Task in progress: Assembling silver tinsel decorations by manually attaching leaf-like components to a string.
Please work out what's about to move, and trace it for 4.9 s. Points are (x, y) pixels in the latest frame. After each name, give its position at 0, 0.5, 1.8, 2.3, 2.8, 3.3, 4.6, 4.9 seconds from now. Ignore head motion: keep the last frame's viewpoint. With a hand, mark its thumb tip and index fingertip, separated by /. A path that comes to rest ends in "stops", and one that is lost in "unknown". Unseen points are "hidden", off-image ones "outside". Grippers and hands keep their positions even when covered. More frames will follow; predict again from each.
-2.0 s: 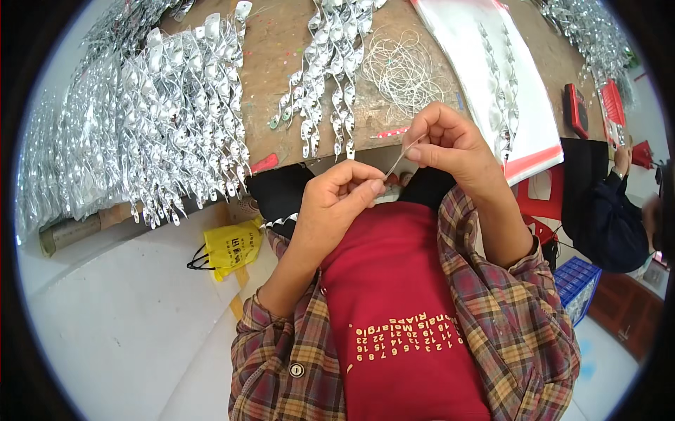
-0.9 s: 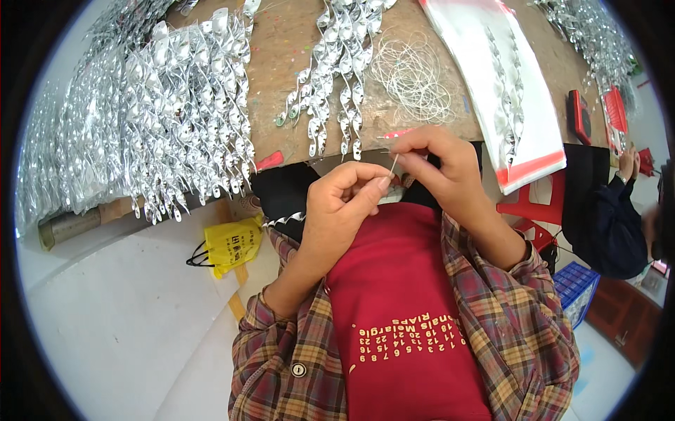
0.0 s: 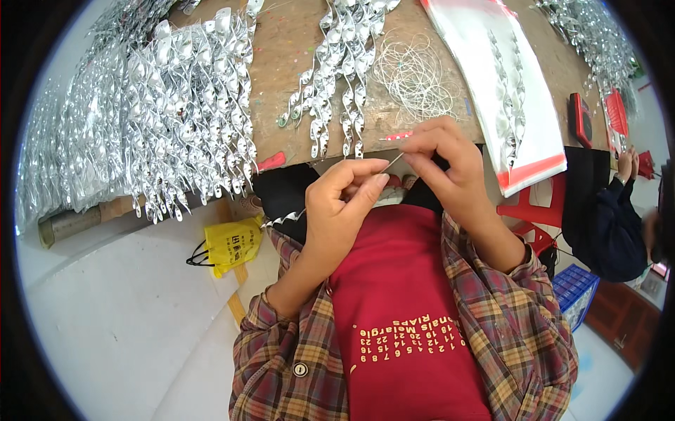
thin silver string: (392, 162) (387, 176) (391, 173) (393, 167) (392, 171) (383, 171) (387, 173) (392, 178)
left hand: (380, 177)/(384, 165) (368, 186)/(373, 182) unknown
right hand: (410, 159)/(411, 149) (429, 160)/(425, 153) (408, 170)/(401, 160) (417, 161)/(418, 161) (416, 166)/(415, 159) (399, 171)/(396, 165) (399, 172)/(399, 176) (403, 169)/(399, 174)

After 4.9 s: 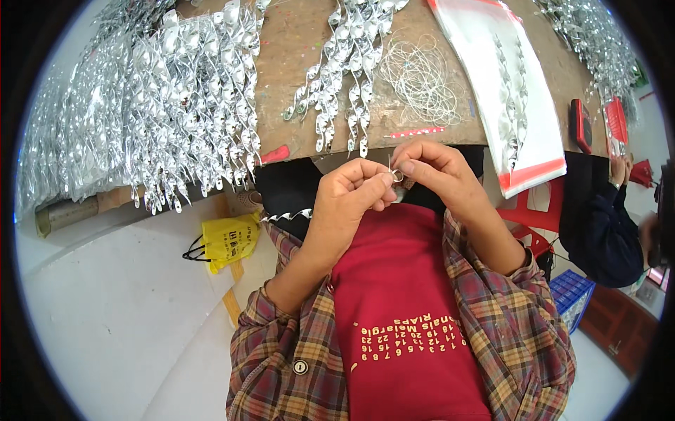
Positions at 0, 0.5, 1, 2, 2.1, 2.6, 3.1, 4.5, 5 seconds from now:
thin silver string: (395, 175) (394, 171) (393, 158) (389, 158) (389, 158) (393, 164) (390, 167) (395, 164) (397, 164)
left hand: (386, 177)/(391, 178) (382, 181)/(383, 176) (389, 171)/(393, 164) (382, 166)/(388, 161) (381, 167)/(387, 161) (385, 174)/(386, 171) (383, 171)/(384, 169) (385, 177)/(385, 170) (387, 174)/(394, 169)
right hand: (407, 166)/(403, 171) (410, 171)/(410, 164) (408, 164)/(407, 158) (407, 162)/(403, 163) (407, 163)/(403, 163) (403, 168)/(401, 159) (402, 169)/(404, 162) (418, 165)/(414, 157) (408, 161)/(410, 155)

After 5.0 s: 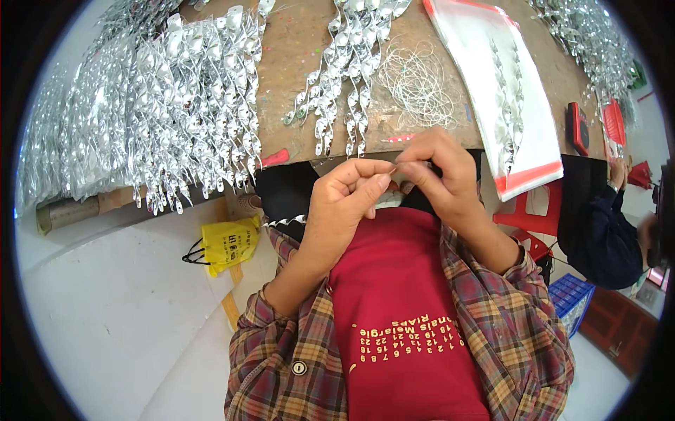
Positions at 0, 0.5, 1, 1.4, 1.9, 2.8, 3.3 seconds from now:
silver spiral strip: (289, 220) (376, 189) (198, 121) hidden hidden hidden hidden
thin silver string: (395, 168) (452, 124) hidden hidden hidden hidden hidden
silver spiral strip: hidden hidden hidden hidden (360, 69) (337, 133) (354, 161)
left hand: (385, 178)/(392, 173) (362, 204)/(369, 186) (192, 58)/(176, 48) (294, 105)/(284, 75) (328, 145)/(322, 120) (330, 154)/(334, 137) (352, 177)/(356, 166)
right hand: (405, 166)/(408, 160) (487, 95)/(484, 91) (455, 122)/(448, 112) (418, 79)/(416, 75) (364, 49)/(372, 58) (434, 132)/(431, 128) (412, 121)/(413, 118)

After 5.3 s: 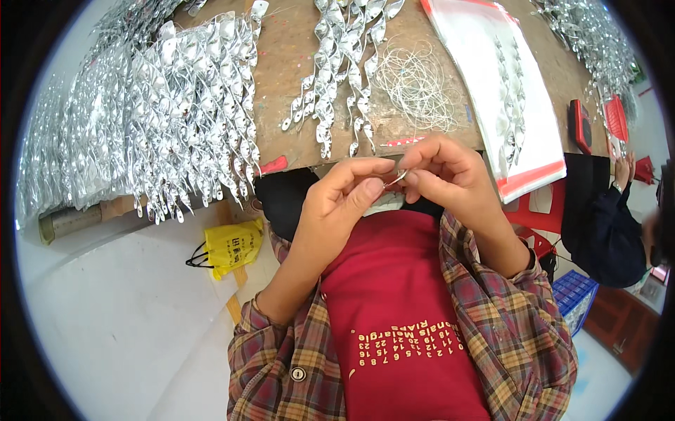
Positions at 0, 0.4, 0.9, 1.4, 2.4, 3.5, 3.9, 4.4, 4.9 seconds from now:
silver spiral strip: (388, 183) (398, 181) (395, 183) (384, 196) (339, 174) (281, 234) (282, 230) stops
thin silver string: (401, 172) (403, 169) (395, 174) (391, 168) (384, 158) (385, 180) (379, 172) (388, 172) (385, 174)
left hand: (382, 185)/(391, 165) (390, 173)/(394, 169) (381, 178)/(383, 163) (382, 168)/(390, 165) (330, 183)/(329, 166) (372, 191)/(373, 186) (368, 186)/(369, 185) (379, 187)/(383, 181) (375, 179)/(383, 171)
right hand: (413, 176)/(407, 166) (414, 179)/(408, 167) (416, 174)/(402, 162) (409, 174)/(397, 167) (434, 134)/(430, 138) (406, 160)/(401, 165) (417, 163)/(414, 151) (400, 175)/(401, 169) (395, 181)/(398, 178)

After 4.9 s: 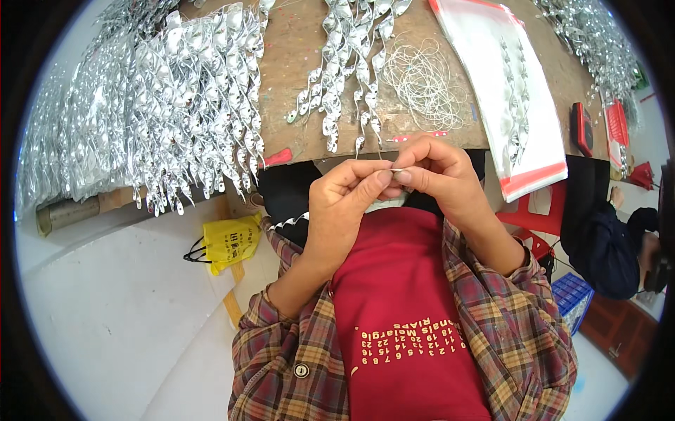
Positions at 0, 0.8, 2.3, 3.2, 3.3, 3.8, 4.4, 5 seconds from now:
thin silver string: (392, 168) (391, 174) (394, 172) (398, 177) (402, 180) (399, 177) (401, 171) (427, 157)
left hand: (382, 173)/(390, 166) (390, 182)/(391, 180) (389, 182)/(389, 181) (387, 178)/(390, 177) (389, 179)/(391, 178) (391, 179)/(393, 175) (381, 175)/(386, 172) (395, 205)/(411, 186)
right hand: (403, 176)/(406, 173) (404, 176)/(402, 166) (406, 175)/(406, 169) (411, 172)/(409, 166) (408, 171)/(407, 163) (410, 174)/(409, 168) (405, 185)/(393, 155) (458, 107)/(456, 105)

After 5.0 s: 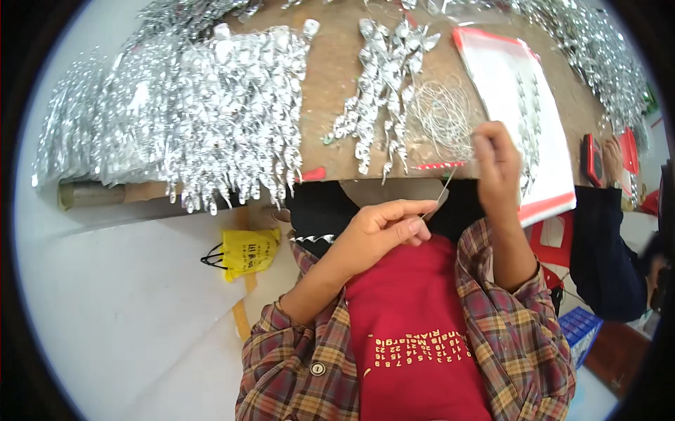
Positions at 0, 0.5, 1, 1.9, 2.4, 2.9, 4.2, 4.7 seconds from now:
silver spiral strip: (319, 239) (260, 126) hidden hidden hidden hidden hidden hidden
silver spiral strip: hidden hidden hidden (398, 126) (380, 125) (453, 140) (365, 162) (392, 155)
left hand: (416, 224)/(431, 208) (264, 70)/(256, 58) (345, 76)/(335, 56) (380, 115)/(377, 100) (341, 62)/(351, 56) (460, 53)/(454, 12) (361, 175)/(368, 162) (388, 172)/(387, 159)
right hand: (476, 140)/(475, 137) (465, 149)/(462, 137) (419, 162)/(414, 144) (396, 148)/(401, 123) (419, 211)/(419, 188) (440, 243)/(442, 229) (451, 168)/(453, 164) (458, 166)/(460, 163)

